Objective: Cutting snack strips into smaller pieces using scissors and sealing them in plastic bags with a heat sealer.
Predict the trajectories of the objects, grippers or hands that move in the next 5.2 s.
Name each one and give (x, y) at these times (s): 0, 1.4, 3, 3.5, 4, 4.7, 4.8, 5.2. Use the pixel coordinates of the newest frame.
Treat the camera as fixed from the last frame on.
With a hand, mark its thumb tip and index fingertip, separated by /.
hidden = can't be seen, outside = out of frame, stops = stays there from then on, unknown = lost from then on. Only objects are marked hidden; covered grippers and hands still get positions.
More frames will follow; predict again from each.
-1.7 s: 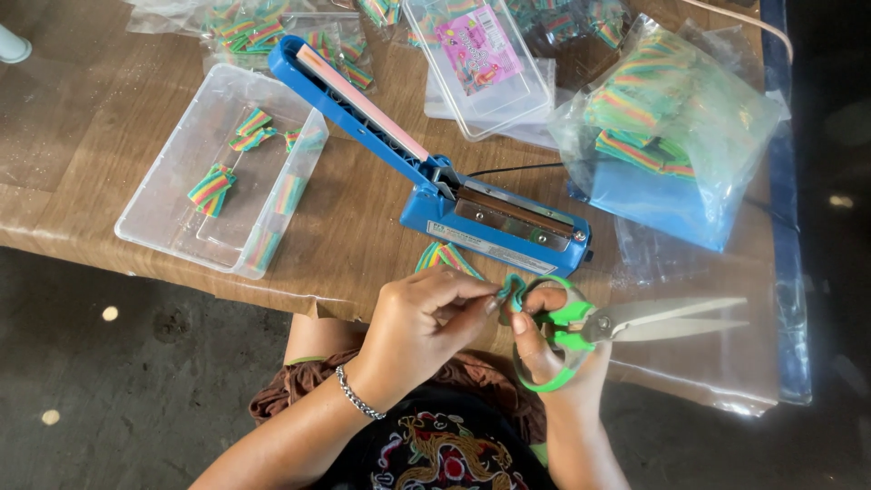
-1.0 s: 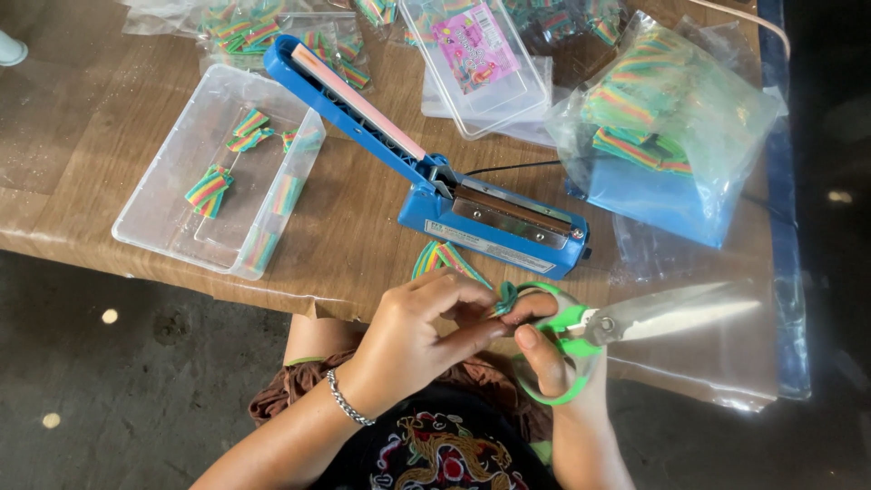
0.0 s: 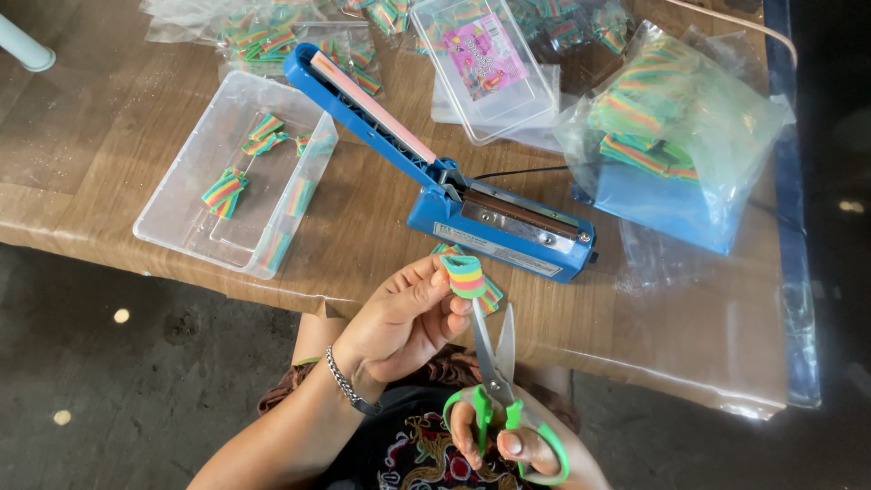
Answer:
green-handled scissors: (499, 389) (522, 376) hidden hidden hidden (686, 324) stops
rainbow candy strip: (464, 275) (459, 301) (213, 197) (271, 176) (268, 189) stops
left hand: (444, 276)/(463, 284) (430, 305)/(442, 292) (206, 207)/(196, 202) (263, 182)/(251, 178) (254, 199)/(253, 188) (426, 328)/(411, 302) (434, 340)/(432, 300) (421, 313)/(416, 311)
right hand: (498, 436)/(463, 449) (545, 413)/(508, 445) unknown

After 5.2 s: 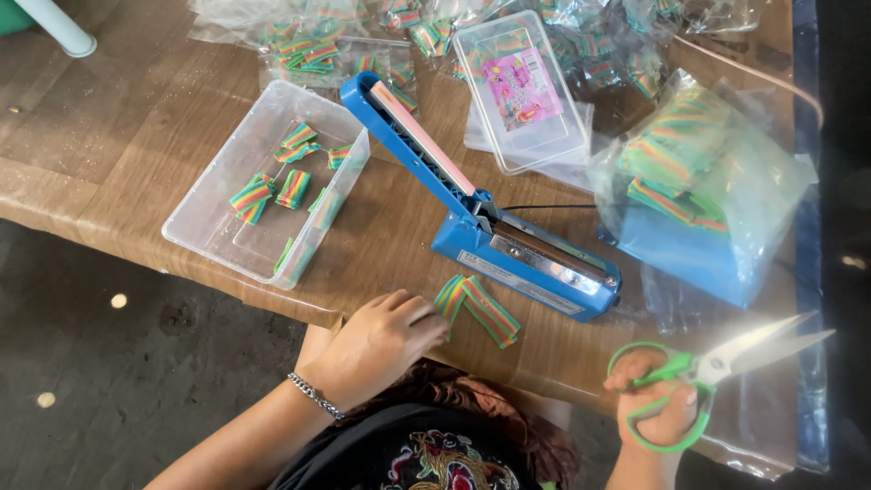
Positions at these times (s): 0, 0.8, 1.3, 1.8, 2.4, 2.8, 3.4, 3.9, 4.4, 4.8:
green-handled scissors: (708, 369) (708, 369) (709, 371) (682, 388) (600, 342) (611, 334) (615, 332) (646, 316) (722, 328) (701, 330)
rainbow candy strip: (448, 301) (446, 291) (439, 265) (481, 304) (517, 367) (521, 363) (531, 358) (555, 334) (622, 324) (593, 339)
rainbow candy strip: hidden hidden hidden hidden hidden hidden hidden (552, 384) (510, 358) (466, 291)
left hand: (443, 333)/(438, 331) (425, 315)/(428, 308) (418, 268)/(420, 264) (470, 302)/(488, 293) (511, 357)/(519, 344) (518, 352)/(526, 350) (522, 356)/(524, 354) (532, 422)/(528, 403) (482, 336)/(483, 336) (444, 285)/(444, 269)
right hand: (691, 393)/(628, 378) (690, 394)/(627, 380) (687, 391)/(626, 382) (601, 380)/(599, 352) (527, 353)/(530, 337) (537, 346)/(534, 338) (538, 338)/(527, 339) (579, 327)/(562, 335) (660, 322)/(642, 320) (631, 333)/(617, 336)

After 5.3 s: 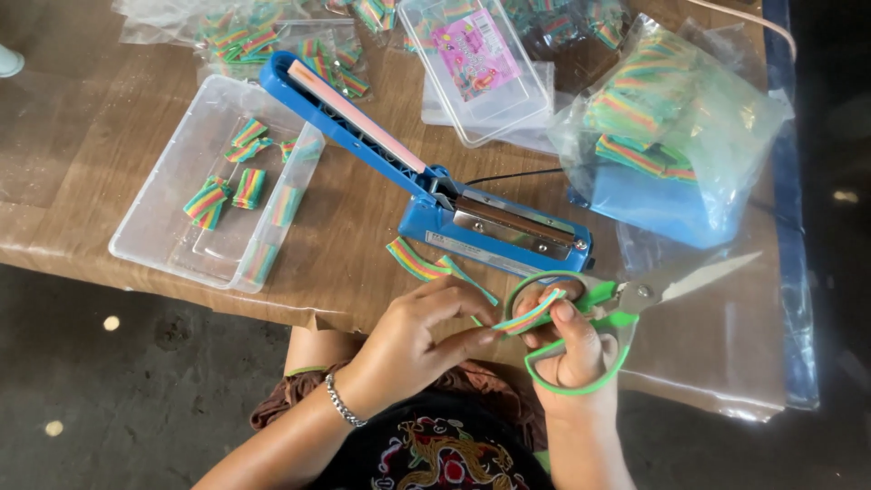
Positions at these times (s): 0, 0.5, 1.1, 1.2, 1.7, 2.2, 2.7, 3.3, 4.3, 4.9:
green-handled scissors: (634, 297) (652, 323) (610, 348) (601, 355) (595, 365) (586, 365) (590, 362) (575, 363) (482, 395) (485, 392)
rainbow candy strip: (529, 316) (527, 320) (510, 324) (509, 325) (506, 344) (496, 344) (498, 342) (494, 335) (458, 285) (463, 307)
left hand: (495, 338)/(492, 329) (489, 356)/(485, 337) (502, 360)/(520, 349) (505, 355)/(522, 342) (499, 337)/(506, 332) (490, 335)/(512, 316) (489, 328)/(508, 309) (483, 329)/(497, 314) (434, 277)/(449, 273) (436, 292)/(454, 293)
right hand: (558, 307)/(548, 302) (558, 311)/(563, 304) (519, 327)/(515, 321) (512, 337)/(509, 328) (510, 345)/(506, 332) (507, 350)/(508, 338) (509, 345)/(510, 336) (496, 351)/(498, 338) (479, 437)/(435, 382) (481, 434)/(451, 433)

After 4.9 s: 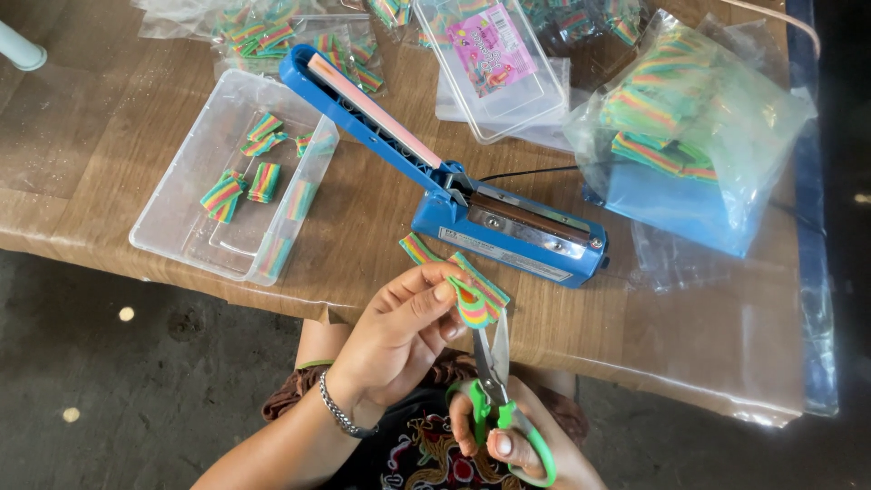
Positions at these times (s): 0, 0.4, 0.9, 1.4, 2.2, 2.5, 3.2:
green-handled scissors: (494, 389) (495, 385) (502, 383) (616, 341) (622, 314) (622, 312) (613, 320)
rainbow candy strip: (472, 305) (476, 316) (475, 315) (237, 162) hidden hidden hidden
left hand: (446, 290)/(463, 290) (450, 307)/(464, 304) (449, 304)/(459, 296) (212, 165)/(207, 146) (230, 102)/(237, 108) (213, 142)/(244, 124) (354, 261)/(342, 267)
right hand: (490, 430)/(459, 430) (494, 428)/(468, 441) (500, 433)/(484, 441) (619, 384)/(564, 374) (629, 346)/(560, 359) (625, 344)/(559, 357) (614, 349)/(554, 360)

